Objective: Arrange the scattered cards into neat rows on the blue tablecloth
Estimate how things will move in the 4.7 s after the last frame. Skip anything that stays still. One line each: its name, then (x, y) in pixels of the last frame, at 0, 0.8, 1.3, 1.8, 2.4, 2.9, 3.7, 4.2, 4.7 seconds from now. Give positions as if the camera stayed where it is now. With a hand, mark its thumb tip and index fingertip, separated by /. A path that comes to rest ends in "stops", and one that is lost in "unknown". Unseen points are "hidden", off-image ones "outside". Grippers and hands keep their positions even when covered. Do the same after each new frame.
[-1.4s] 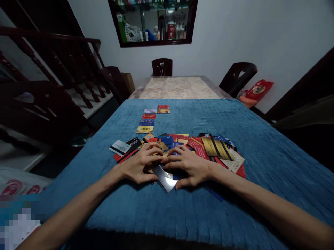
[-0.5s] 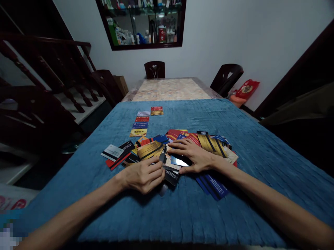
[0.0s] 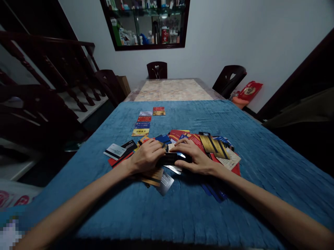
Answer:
black card with light lettering: (171, 158) (171, 152) (170, 150) (169, 150) (156, 130) (146, 110) (145, 107) stops
left hand: (164, 154)/(164, 155) (164, 155)/(168, 146) (163, 155)/(166, 143) (163, 158)/(167, 144) (150, 137)/(157, 126) (141, 118)/(146, 111) (141, 111)/(144, 109) stops
right hand: (174, 164)/(167, 153) (178, 151)/(171, 144) (176, 155)/(170, 140) (179, 155)/(170, 138) (170, 136)/(165, 127) (157, 119)/(154, 110) (152, 110)/(149, 107) (152, 110)/(148, 108) (152, 110)/(149, 110)

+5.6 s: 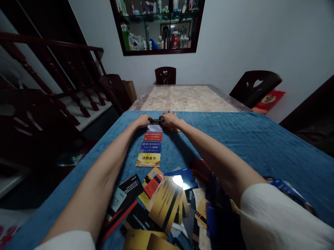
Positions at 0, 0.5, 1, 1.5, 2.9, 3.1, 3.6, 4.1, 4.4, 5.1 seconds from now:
gold card with black stripe: (267, 198) (267, 198) (267, 198) (267, 198) (261, 207) (259, 200) (252, 192) (276, 196) (269, 188) (262, 183)
left hand: (147, 123)/(153, 121) (150, 121)/(156, 114) (181, 129)/(185, 121) (233, 171)/(245, 162) (236, 199)/(242, 203) (231, 191)/(240, 200) (223, 185)/(238, 188) (261, 193)/(266, 196) (250, 178)/(258, 177) (234, 174)/(252, 153)
right hand: (162, 123)/(159, 120) (175, 121)/(171, 117) (210, 133)/(205, 134) (267, 171)/(258, 168) (277, 229)/(258, 211) (281, 212)/(259, 205) (273, 203)/(250, 183) (285, 204)/(265, 185) (275, 203)/(263, 183) (290, 195)/(272, 184)

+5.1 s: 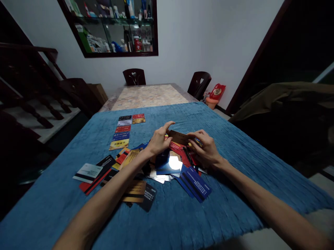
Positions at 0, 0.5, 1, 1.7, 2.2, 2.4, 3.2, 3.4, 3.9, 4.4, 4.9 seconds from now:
gold card with black stripe: (178, 138) (182, 136) (181, 136) (168, 131) (145, 120) (141, 119) stops
left hand: (169, 138)/(175, 124) (170, 140)/(176, 129) (172, 141)/(175, 130) (159, 136)/(164, 128) (140, 126)/(142, 119) (137, 124)/(138, 118) (135, 126)/(136, 122) (134, 126)/(136, 123) (134, 126)/(136, 125) (133, 125)/(136, 124) (137, 126)/(139, 123)
right hand: (190, 139)/(185, 138) (192, 138)/(186, 134) (187, 143)/(186, 130) (174, 136)/(172, 125) (152, 125)/(150, 119) (148, 123)/(147, 118) (144, 123)/(144, 120) (144, 124)/(144, 121) (144, 123)/(144, 122) (145, 122)/(144, 122) (150, 122)/(147, 121)

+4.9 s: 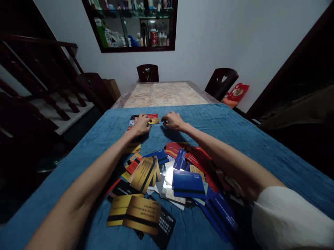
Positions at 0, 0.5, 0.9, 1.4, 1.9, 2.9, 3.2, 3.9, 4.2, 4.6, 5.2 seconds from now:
red card: (197, 157) (197, 157) (197, 157) (188, 160) (187, 160) (190, 152) (192, 151) (186, 154) (180, 153) stops
left hand: (150, 126)/(152, 123) (171, 143)/(176, 138) (190, 163)/(202, 163) (179, 164)/(188, 162) (183, 164)/(186, 162) (179, 155)/(187, 153) (181, 155)/(187, 152) (176, 154)/(179, 155) (168, 156)/(170, 156) (167, 155)/(173, 152) (166, 150)/(172, 150)
right hand: (165, 124)/(161, 122) (182, 134)/(179, 132) (198, 148)/(195, 147) (194, 168)/(191, 161) (193, 167)/(188, 162) (203, 153)/(197, 152) (202, 151)/(196, 148) (190, 154)/(186, 152) (191, 156)/(185, 152) (192, 154)/(185, 151) (190, 156)/(182, 147)

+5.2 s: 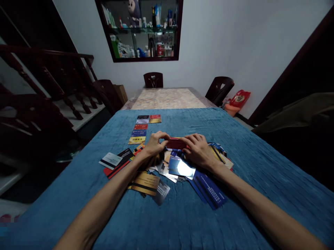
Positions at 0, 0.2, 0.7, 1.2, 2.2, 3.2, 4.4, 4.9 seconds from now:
red card: (175, 144) (175, 144) (176, 141) (177, 138) (158, 112) (156, 115) stops
left hand: (166, 141)/(170, 141) (166, 141)/(170, 140) (167, 139)/(171, 137) (170, 141)/(174, 134) (153, 118)/(156, 113) (151, 117)/(153, 117) stops
right hand: (184, 147)/(178, 139) (183, 147)/(179, 139) (185, 145)/(180, 137) (185, 142)/(182, 134) (165, 119)/(162, 112) (161, 117)/(159, 116) (161, 118)/(159, 118) (166, 117)/(161, 116)

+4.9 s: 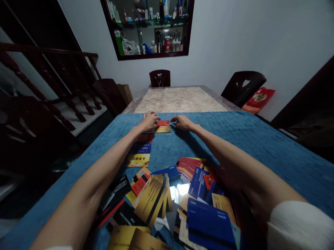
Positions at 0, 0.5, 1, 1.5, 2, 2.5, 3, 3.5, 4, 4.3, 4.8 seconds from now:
glossy blue card: (210, 224) (210, 224) (210, 224) (206, 216) (201, 208) (205, 205) (199, 191) (196, 190) (195, 188) (195, 187) (197, 183)
left hand: (156, 124)/(161, 121) (167, 144)/(175, 139) (202, 228)/(210, 205) (205, 245)/(208, 212) (202, 234)/(200, 209) (200, 223)/(201, 215) (182, 198)/(196, 190) (182, 198)/(196, 185) (179, 196)/(193, 186) (177, 195)/(194, 182) (179, 196)/(190, 179)
right hand: (176, 124)/(169, 122) (187, 134)/(181, 134) (210, 190)/(204, 184) (221, 242)/(210, 214) (217, 236)/(205, 209) (218, 220)/(205, 209) (218, 201)/(206, 193) (220, 201)/(201, 186) (214, 202)/(202, 186) (214, 201)/(203, 185) (215, 199)/(205, 181)

